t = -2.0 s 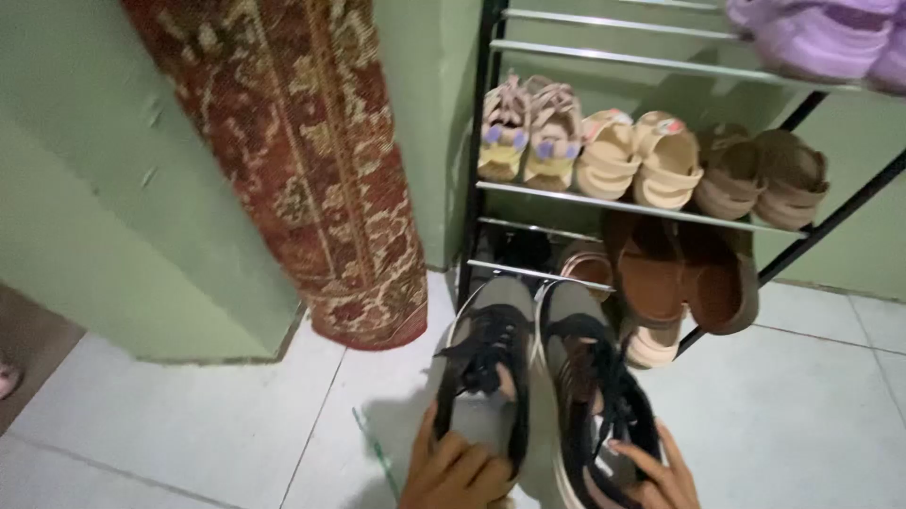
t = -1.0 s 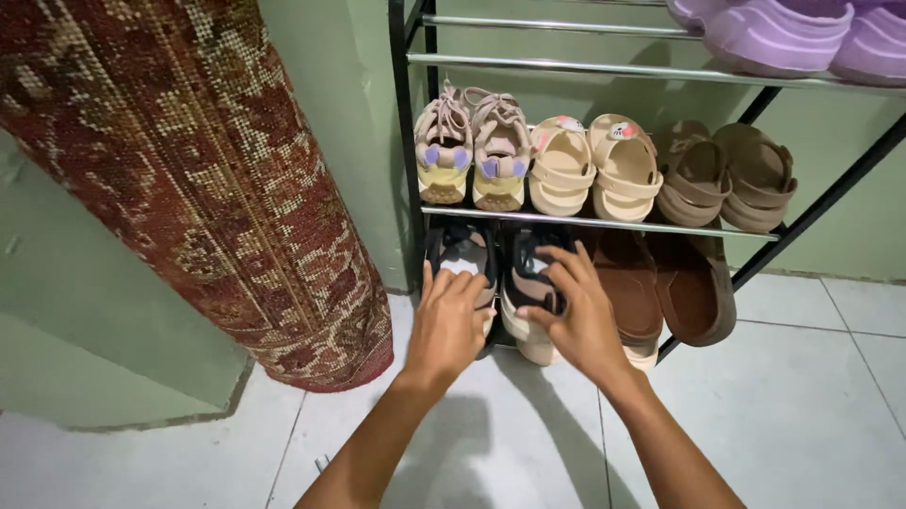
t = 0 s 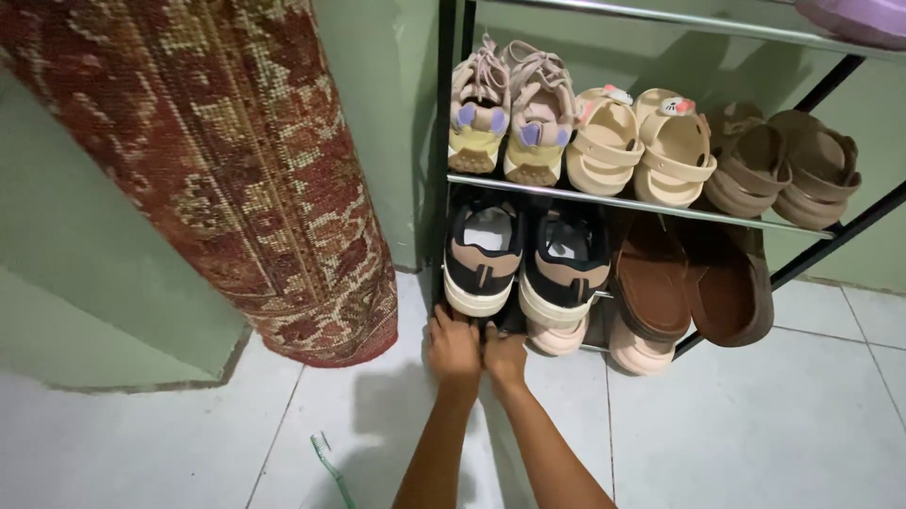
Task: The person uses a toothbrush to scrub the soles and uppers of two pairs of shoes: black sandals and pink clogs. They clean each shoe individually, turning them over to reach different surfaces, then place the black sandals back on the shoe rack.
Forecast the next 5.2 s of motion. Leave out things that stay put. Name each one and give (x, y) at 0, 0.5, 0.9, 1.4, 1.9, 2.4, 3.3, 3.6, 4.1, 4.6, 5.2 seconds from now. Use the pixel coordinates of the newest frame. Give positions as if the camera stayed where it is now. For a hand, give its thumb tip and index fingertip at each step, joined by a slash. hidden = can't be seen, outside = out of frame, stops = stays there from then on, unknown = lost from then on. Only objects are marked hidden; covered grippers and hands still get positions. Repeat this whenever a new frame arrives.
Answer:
black slide sandal: (450, 311) (441, 343) (368, 462) (276, 473) outside outside outside outside outside outside outside
black slide sandal: (498, 322) (482, 347) (424, 449) (319, 451) outside stops
green toothbrush: (333, 471) (333, 471) (333, 471) (333, 471) outside outside outside outside outside outside outside
left hand: (472, 328)/(445, 306) (452, 388)/(419, 344) outside/(345, 508) outside outside/(162, 488) outside outside outside outside outside outside
right hand: (489, 324)/(496, 336) (474, 395)/(481, 397) outside (389, 497)/(392, 476) (375, 493)/(386, 470) (351, 475)/(355, 452) outside outside outside outside outside

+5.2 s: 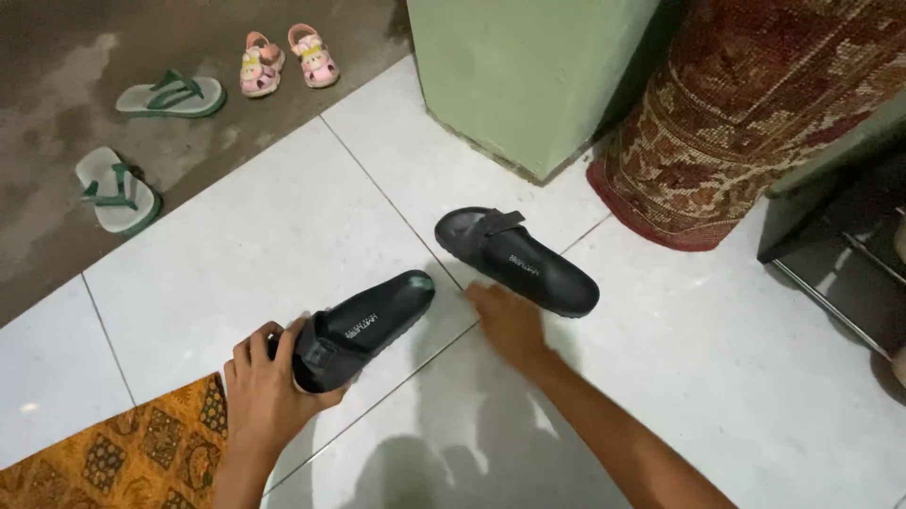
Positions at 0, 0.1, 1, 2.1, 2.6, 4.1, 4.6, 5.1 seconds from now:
green toothbrush: (444, 288) (440, 289) (384, 332) (404, 340) (425, 284) (387, 322) (429, 299) (374, 373)
left hand: (345, 385)/(302, 320) (344, 383)/(303, 317) (351, 393)/(300, 327) (343, 396)/(312, 331) (345, 390)/(291, 337) (350, 385)/(296, 334) (369, 373)/(293, 319) (371, 370)/(298, 343)
right hand: (480, 305)/(465, 292) (476, 306)/(470, 300) (432, 330)/(415, 322) (447, 354)/(433, 341) (459, 312)/(449, 301) (436, 338)/(429, 333) (465, 322)/(457, 303) (431, 381)/(408, 369)

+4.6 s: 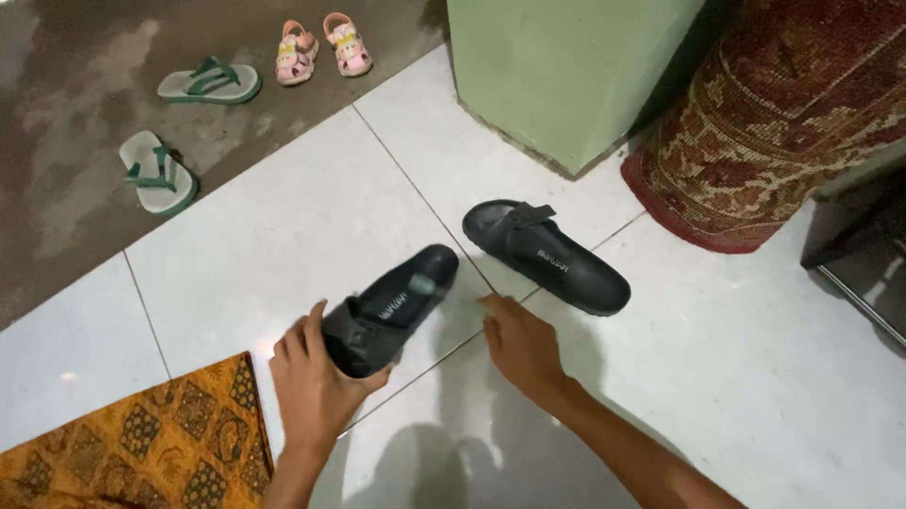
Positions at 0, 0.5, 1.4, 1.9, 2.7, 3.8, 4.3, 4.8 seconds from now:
black slide sandal: (389, 310) (387, 304) (404, 311) (398, 314) (411, 309) (415, 305) (423, 302) (420, 310)
green toothbrush: (453, 294) (396, 365) (405, 360) (469, 289) (435, 330) (440, 302) (431, 309) (488, 278)
left hand: (391, 365)/(319, 307) (393, 361)/(322, 332) (390, 374)/(363, 356) (386, 368)/(365, 360) (412, 369)/(345, 303) (381, 373)/(354, 295) (377, 367)/(365, 313) (371, 373)/(360, 328)
right hand: (488, 319)/(481, 300) (452, 376)/(430, 362) (460, 378)/(434, 357) (503, 314)/(489, 297) (489, 345)/(461, 322) (489, 337)/(471, 310) (480, 344)/(473, 328) (504, 312)/(509, 283)

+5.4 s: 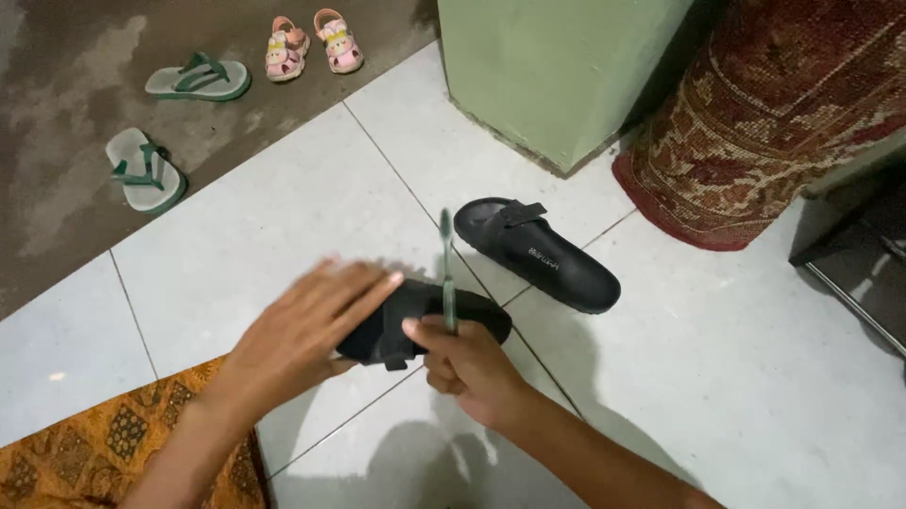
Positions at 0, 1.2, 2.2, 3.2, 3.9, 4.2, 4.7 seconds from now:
black slide sandal: (418, 321) (398, 364) (392, 349) (403, 354) (400, 360) (398, 311) (432, 309)
green toothbrush: (449, 276) (465, 334) (405, 357) (423, 360) (412, 375) (428, 327) (477, 287)
left hand: (348, 369)/(398, 272) (411, 432)/(342, 390) (401, 403)/(345, 365) (412, 416)/(357, 378) (405, 419)/(356, 378) (399, 371)/(366, 323) (426, 390)/(419, 332)
right hand: (413, 326)/(447, 345) (495, 381)/(485, 372) (450, 406)/(429, 371) (469, 426)/(451, 374) (453, 466)/(435, 402) (467, 404)/(455, 353) (509, 354)/(502, 325)

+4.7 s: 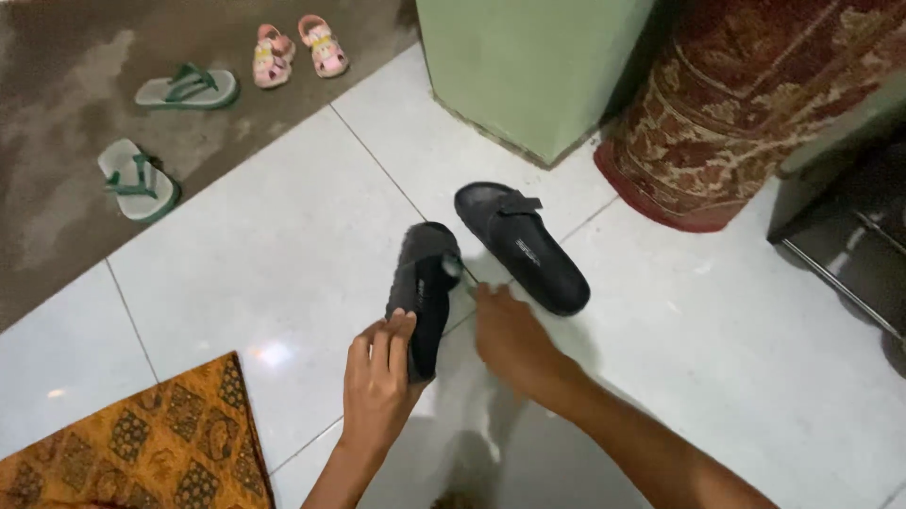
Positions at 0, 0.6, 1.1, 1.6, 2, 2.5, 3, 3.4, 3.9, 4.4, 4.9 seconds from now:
black slide sandal: (422, 297) (431, 298) (429, 304) (395, 303) (385, 301) (343, 338) (303, 276) (312, 233) (356, 237) (330, 207) (339, 198)
green toothbrush: (466, 276) (446, 318) (461, 313) (459, 310) (412, 292) (489, 327) (406, 285) (488, 279) (497, 326) (466, 307) (475, 262)
left hand: (419, 376)/(409, 319) (418, 368)/(426, 317) (422, 373)/(428, 324) (400, 368)/(362, 322) (378, 345)/(327, 306) (251, 344)/(259, 314) (172, 240)/(232, 203) (185, 185)/(245, 153) (243, 176)/(303, 150) (204, 150)/(265, 122) (209, 147)/(263, 116)
right hand: (499, 339)/(491, 311) (468, 381)/(462, 337) (491, 363)/(489, 347) (492, 378)/(477, 346) (475, 315)/(452, 289) (543, 323)/(527, 313) (473, 332)/(457, 305) (537, 309)/(531, 294) (542, 318)/(533, 313) (524, 309)/(513, 299) (527, 277)/(516, 263)

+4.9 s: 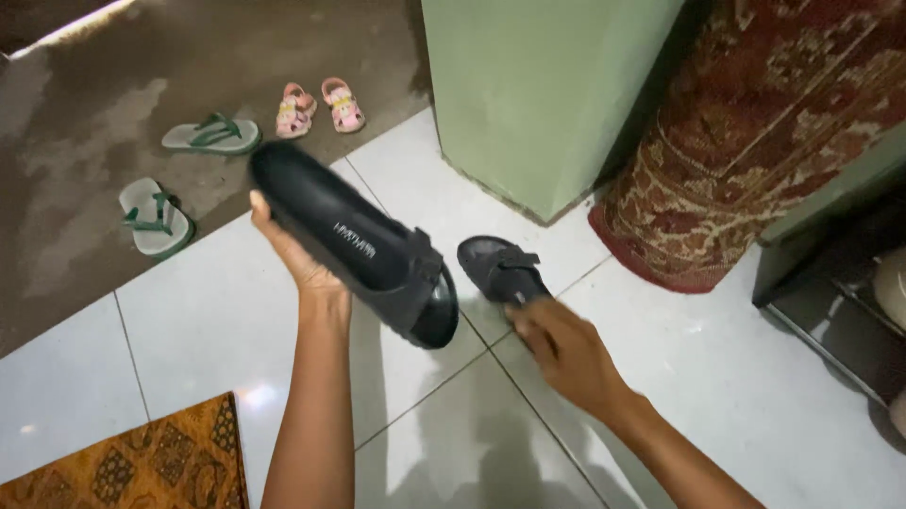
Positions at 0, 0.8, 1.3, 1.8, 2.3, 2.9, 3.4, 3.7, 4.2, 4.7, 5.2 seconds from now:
black slide sandal: (355, 243) (367, 244) (352, 254) (376, 254) (428, 247) (390, 311) (401, 327) stops
black slide sandal: (515, 288) (515, 288) (515, 288) (515, 288) (515, 288) (515, 288) (515, 288) (520, 285) (498, 304) (495, 297) (490, 297)
green toothbrush: (478, 307) (453, 327) (489, 327) (484, 308) (492, 264) (504, 341) (585, 316) (510, 260) (545, 248) (545, 260) (546, 256)
left hand: (250, 196)/(298, 171) (257, 199)/(302, 174) (244, 215)/(297, 180) (296, 196)/(314, 200) (355, 278)/(383, 278) (399, 350)/(371, 368) (498, 292)/(472, 256) (499, 296)/(455, 251) (511, 317)/(467, 268) (519, 342)/(475, 287) (508, 346)/(471, 288)
right hand: (526, 323)/(516, 309) (496, 349)/(490, 340) (530, 337)/(521, 327) (526, 337)/(524, 321) (523, 310)/(520, 284) (530, 383)/(531, 361) (594, 357)/(596, 342) (545, 288)/(534, 264) (566, 267)/(564, 249) (579, 278)/(564, 262) (592, 279)/(570, 259)

